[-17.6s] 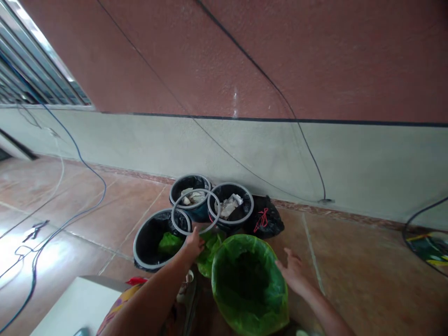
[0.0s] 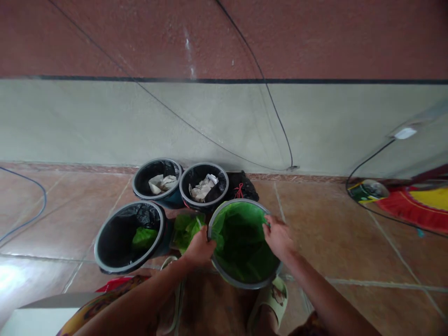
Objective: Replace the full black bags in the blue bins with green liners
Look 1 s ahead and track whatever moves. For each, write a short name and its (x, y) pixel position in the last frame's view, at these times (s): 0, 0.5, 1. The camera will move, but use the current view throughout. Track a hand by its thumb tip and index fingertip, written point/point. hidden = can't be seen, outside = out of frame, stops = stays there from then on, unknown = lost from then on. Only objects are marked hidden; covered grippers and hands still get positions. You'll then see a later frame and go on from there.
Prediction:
green bin liner: (245, 243) (259, 235) (282, 211)
blue plastic bin: (245, 245) (258, 239) (280, 215)
grey plastic bin rim ring: (245, 244) (260, 235) (283, 211)
left hand: (212, 244)/(212, 238) (228, 232)/(222, 228) (227, 224)/(222, 220)

